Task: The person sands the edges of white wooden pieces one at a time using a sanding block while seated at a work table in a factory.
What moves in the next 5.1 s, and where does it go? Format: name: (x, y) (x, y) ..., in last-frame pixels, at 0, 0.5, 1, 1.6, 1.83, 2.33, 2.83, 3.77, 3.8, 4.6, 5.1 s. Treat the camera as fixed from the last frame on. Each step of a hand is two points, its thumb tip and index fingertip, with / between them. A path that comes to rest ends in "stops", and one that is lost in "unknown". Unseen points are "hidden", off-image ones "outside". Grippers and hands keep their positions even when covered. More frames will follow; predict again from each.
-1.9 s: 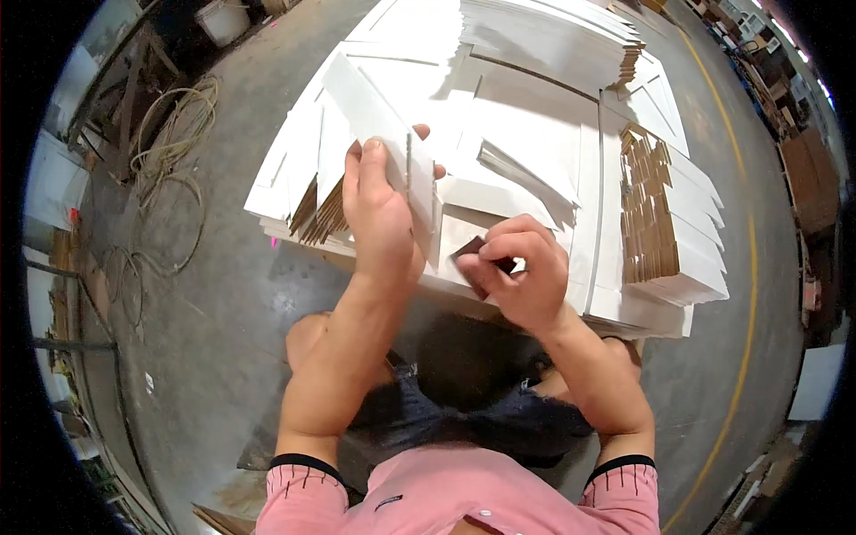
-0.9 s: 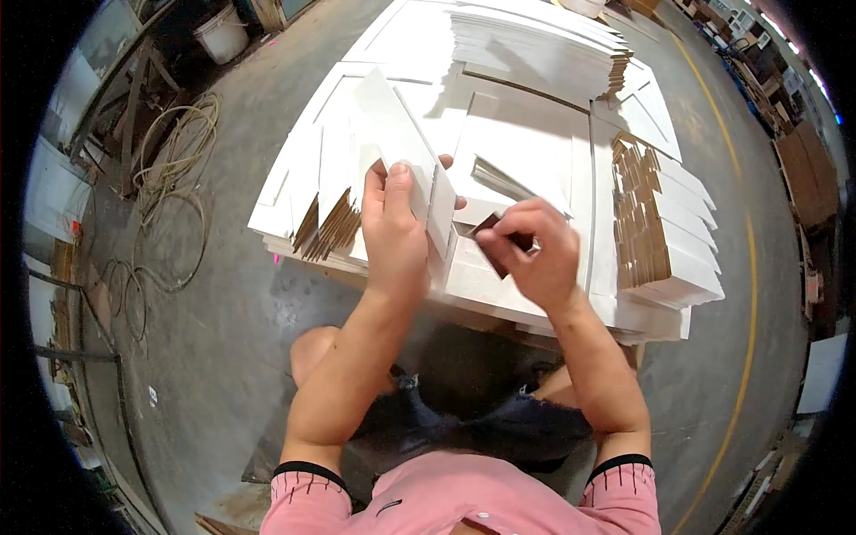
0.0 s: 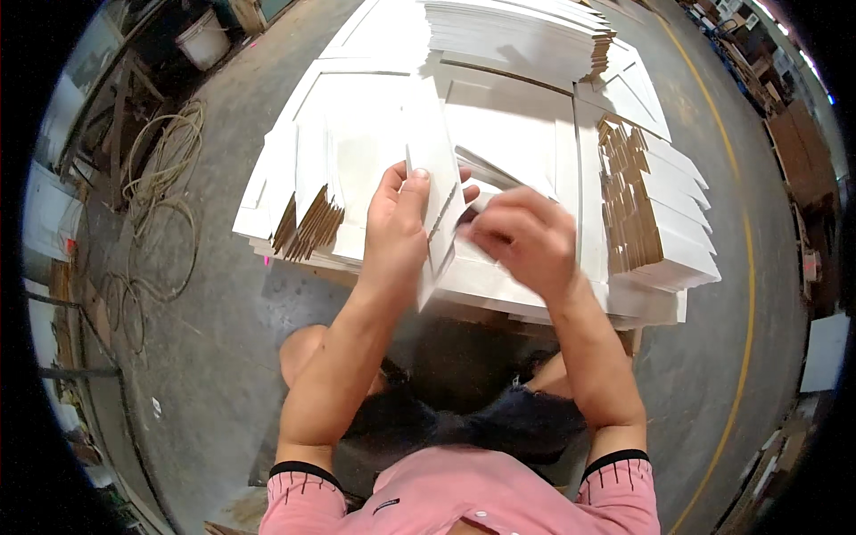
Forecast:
bunch of white wooden pieces: (436, 181) (433, 188) (433, 175) (426, 202) (426, 202) (449, 175) (470, 184) (456, 206) (458, 207) (423, 192) (426, 190)
dark brown sanding block: (473, 221) (499, 229) (447, 254) (495, 222) (480, 245) (504, 209) (510, 209) (491, 239) (495, 239) (507, 199) (476, 228)
left hand: (420, 172)/(442, 164) (418, 171)/(439, 169) (421, 166)/(432, 157) (411, 160)/(413, 158) (407, 159)/(411, 156) (456, 182)/(440, 170) (489, 209)/(466, 179) (440, 178)/(449, 165) (445, 179)/(454, 167) (408, 151)/(418, 148) (416, 159)/(425, 151)
right hand: (468, 228)/(486, 225) (479, 225)/(502, 219) (443, 267)/(458, 254) (477, 216)/(498, 207) (470, 227)/(492, 220) (499, 191)/(509, 185) (478, 202)/(483, 186) (457, 254)/(488, 236) (457, 255)/(489, 237) (489, 196)/(515, 187) (461, 222)/(493, 207)

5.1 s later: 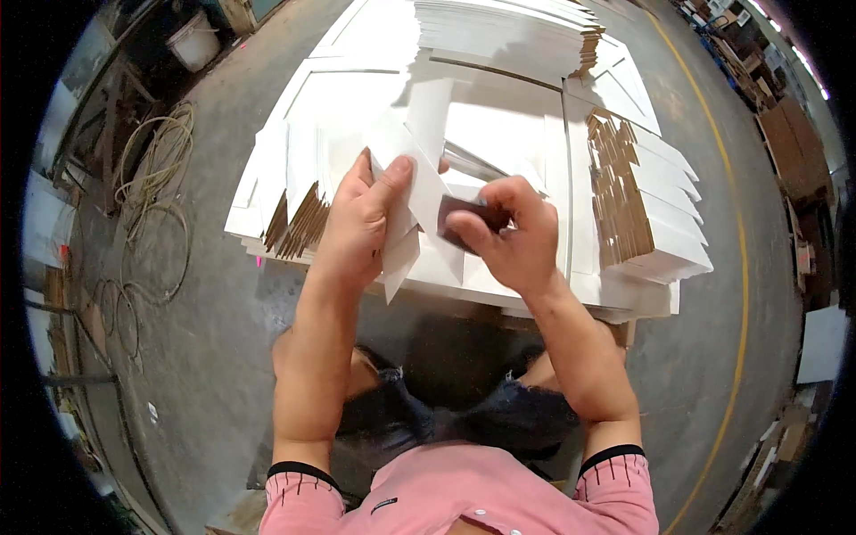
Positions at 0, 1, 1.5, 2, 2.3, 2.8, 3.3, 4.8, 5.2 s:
bunch of white wooden pieces: (416, 185) (413, 181) (389, 177) (376, 167) (408, 169) (423, 177) (412, 194) hidden hidden
dark brown sanding block: (467, 222) (470, 246) (477, 233) (457, 248) (456, 239) stops
left hand: (406, 154)/(414, 147) (393, 143)/(411, 141) (364, 136)/(386, 132) (355, 134)/(362, 124) (395, 148)/(395, 138) (399, 172)/(439, 161) (376, 151)/(373, 118) (254, 164)/(236, 136) (454, 238)/(458, 196)
right hand: (452, 215)/(483, 200) (451, 253)/(484, 226) (459, 233)/(491, 214) (455, 244)/(475, 231) (433, 211)/(435, 181) (430, 211)/(438, 182) (426, 235)/(427, 190) (335, 144)/(354, 130) (506, 177)/(500, 153)

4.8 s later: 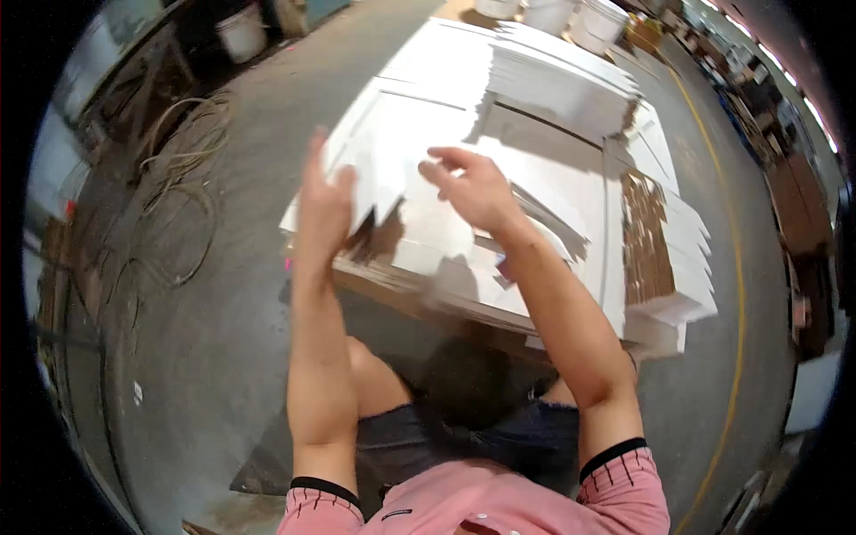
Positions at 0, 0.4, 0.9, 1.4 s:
small stack of white wooden pieces: (542, 234) (542, 234) (509, 238) (510, 237)
left hand: (344, 168)/(322, 136) (526, 268)/(534, 233) (513, 282)/(510, 275) (513, 284)/(513, 272)
right hand: (425, 167)/(435, 158) (561, 222)/(557, 201) (528, 251)/(534, 229) (526, 263)/(522, 233)

